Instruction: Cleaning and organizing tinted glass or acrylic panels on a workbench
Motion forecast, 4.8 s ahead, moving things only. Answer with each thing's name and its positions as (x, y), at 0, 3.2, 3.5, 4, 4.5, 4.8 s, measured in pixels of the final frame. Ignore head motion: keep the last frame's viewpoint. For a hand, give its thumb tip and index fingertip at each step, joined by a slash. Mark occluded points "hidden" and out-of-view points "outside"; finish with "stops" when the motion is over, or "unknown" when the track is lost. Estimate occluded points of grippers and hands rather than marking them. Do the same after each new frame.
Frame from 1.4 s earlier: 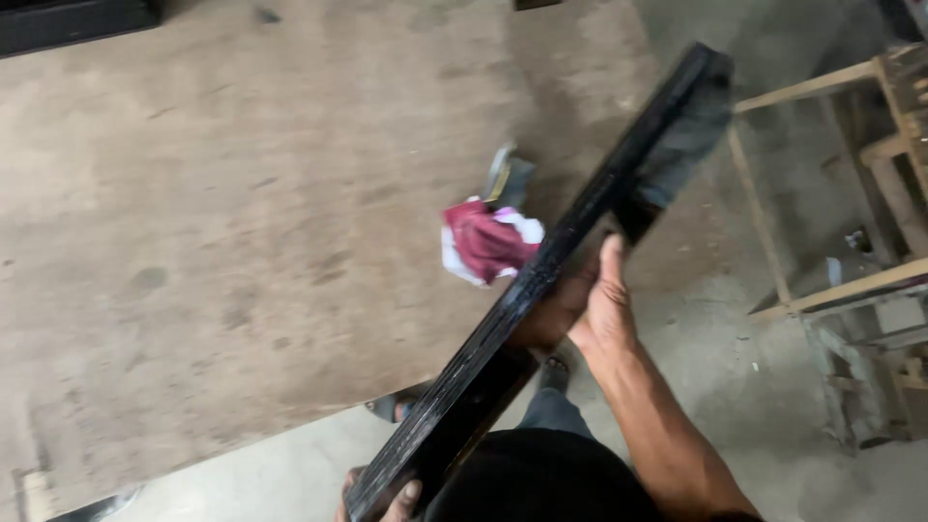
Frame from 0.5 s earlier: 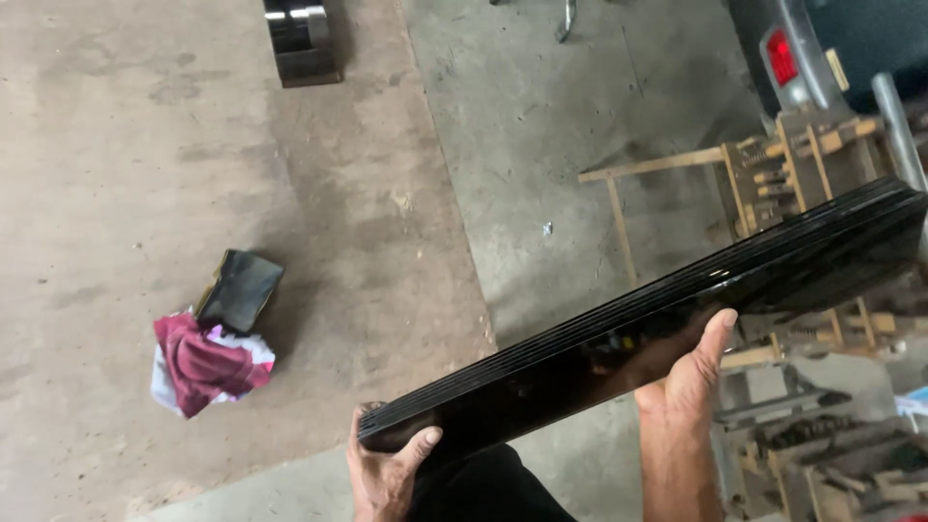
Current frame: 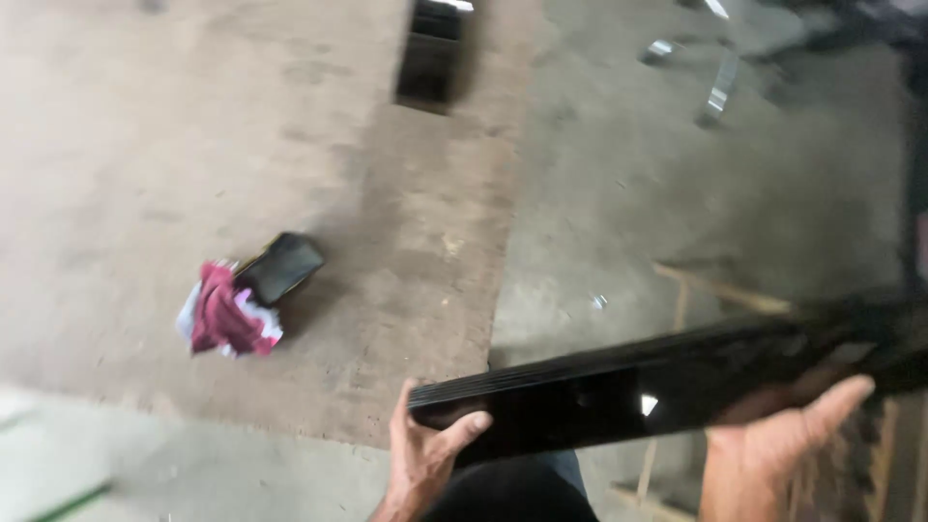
stack of dark tinted glass panels: (682, 384) outside outside outside outside outside
left hand: (487, 415)/(447, 400) outside outside outside outside outside

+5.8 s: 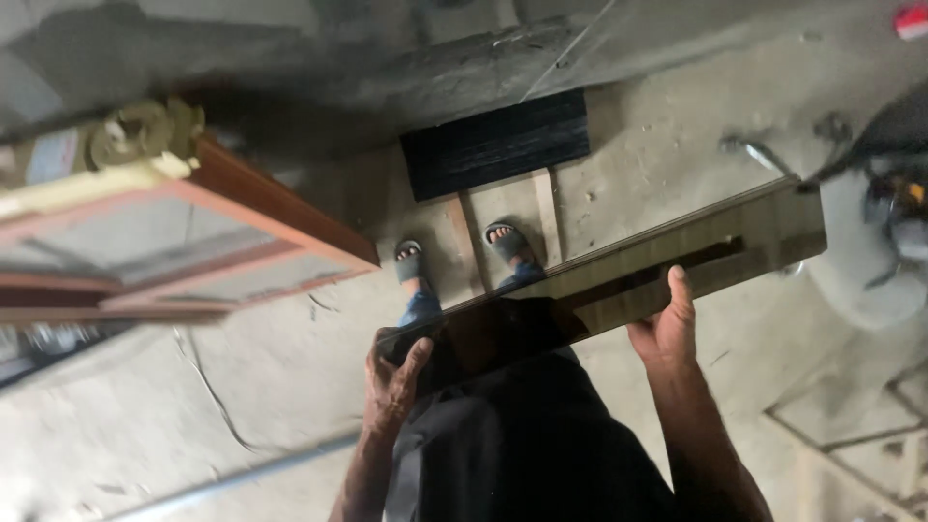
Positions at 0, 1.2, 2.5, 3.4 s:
stack of dark tinted glass panels: (602, 290) (550, 235) (514, 209) (508, 192)
left hand: (429, 338)/(413, 342) (412, 243)/(435, 228) (445, 212)/(423, 226) (403, 207)/(418, 215)
right hand: (675, 266)/(651, 251) (583, 225)/(578, 228) (534, 189)/(540, 202) (531, 174)/(531, 187)

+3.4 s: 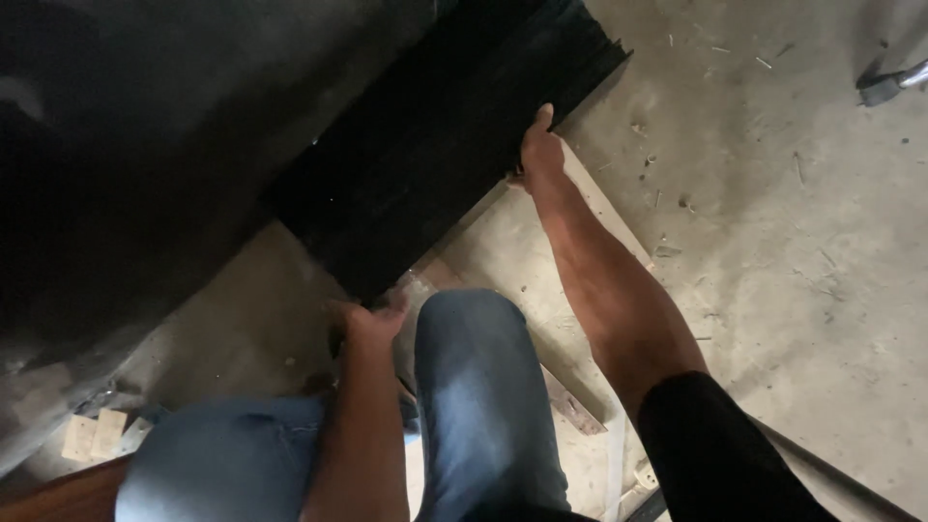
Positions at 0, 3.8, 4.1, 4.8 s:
right hand: (522, 114)/(531, 145) outside outside unknown

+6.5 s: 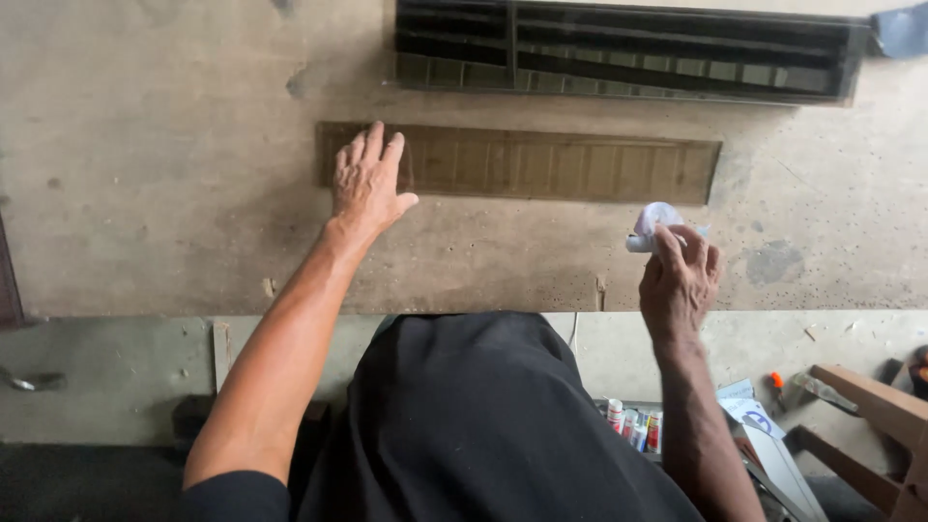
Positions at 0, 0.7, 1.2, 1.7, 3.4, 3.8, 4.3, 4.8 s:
crumpled white rag: (664, 231) (669, 254) stops
tinted glass panel: hidden (622, 59) (619, 53) (622, 44) (477, 17) (204, 149) (164, 181) (157, 192)
left hand: (413, 199)/(397, 135) (467, 107)/(476, 1) (430, 44)/(368, 26) (456, 72)/outside (318, 155)/(260, 87) (216, 289)/(128, 272) (206, 309)/(119, 296) (120, 349)/(135, 374)
right hand: (651, 258)/(654, 232) (583, 269)/(588, 255) (845, 100)/(865, 99) (840, 95)/(867, 82) outside (268, 29)/(170, 7) (158, 12)/(128, 10) outside

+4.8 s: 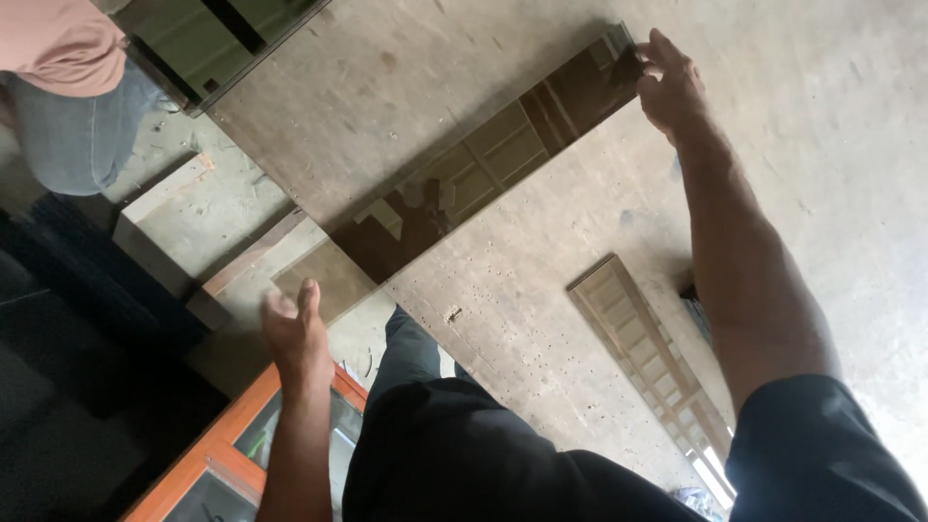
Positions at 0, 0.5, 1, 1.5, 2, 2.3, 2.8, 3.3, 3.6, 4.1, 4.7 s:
tinted glass panel: (464, 177) (475, 171) (484, 150) (484, 150) (484, 150) (484, 150) (484, 150) hidden hidden hidden hidden
tinted glass panel: hidden hidden (848, 425) (824, 428) (837, 438) (860, 478) (583, 248) (473, 176) (466, 167) (454, 160) (480, 151)
left hand: (309, 281)/(266, 289) (313, 300)/(296, 317) (644, 375)/(685, 321) (709, 340)/(781, 319) (713, 353)/(785, 323) (708, 393)/(785, 359) (446, 355)/(413, 291) (385, 302)/(334, 235) (380, 295)/(331, 217) (313, 280)/(261, 286) (348, 288)/(282, 271)
right hand: (649, 85)/(658, 33) (634, 86)/(647, 49) (653, 412)/(661, 390) (735, 485)/(745, 476) (814, 460)/(777, 449) (820, 465)/(818, 486) (594, 270)/(580, 272) (511, 197)/(524, 190) (527, 174)/(482, 112) (612, 80)/(633, 19) (621, 110)/(653, 68)

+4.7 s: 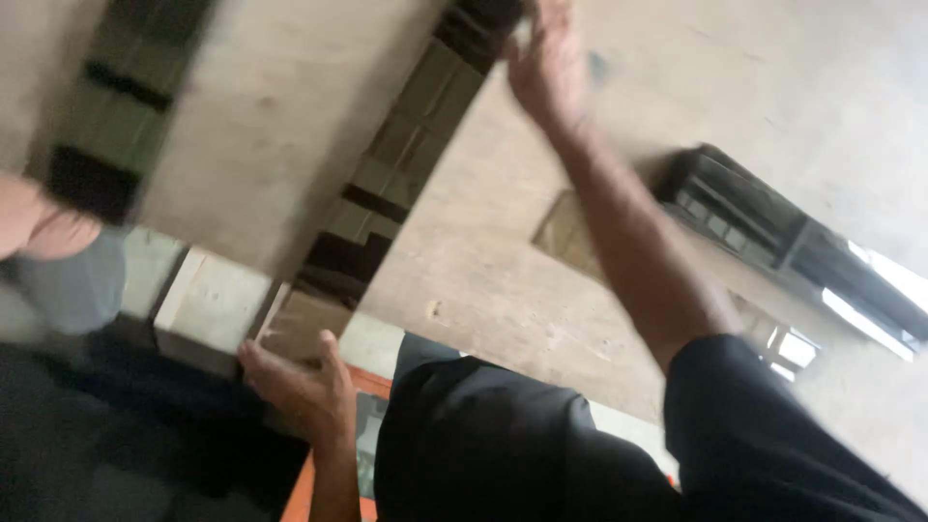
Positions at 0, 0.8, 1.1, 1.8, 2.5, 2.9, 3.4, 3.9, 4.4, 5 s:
tinted glass panel: (399, 152) (410, 137) (410, 137) (410, 137) hidden hidden hidden hidden hidden hidden
tinted glass panel: (805, 239) (826, 251) (839, 265) (570, 185) (398, 171) (394, 170) (388, 170) (393, 148) stops
tinted glass panel: (580, 239) (580, 239) (580, 239) (580, 239) (580, 239) (580, 239) (580, 239) (580, 239) (580, 239) (591, 282)
left hand: (328, 330)/(265, 338) (692, 238)/(761, 182) (702, 252)/(767, 190) (468, 354)/(425, 297) (351, 331)/(283, 282) (354, 313)/(289, 272) (285, 333)/(294, 337) (330, 331)/(274, 324) (554, 283)/(613, 221) (547, 309)/(586, 249)
right hand: (520, 50)/outside (769, 339)/(768, 322) (817, 307)/(794, 297) (557, 236)/(542, 238) (419, 217)/(423, 163) (437, 164)/(362, 136) (513, 20)/outside (567, 71)/(573, 30) (623, 357)/(616, 344) (708, 342)/(684, 340)

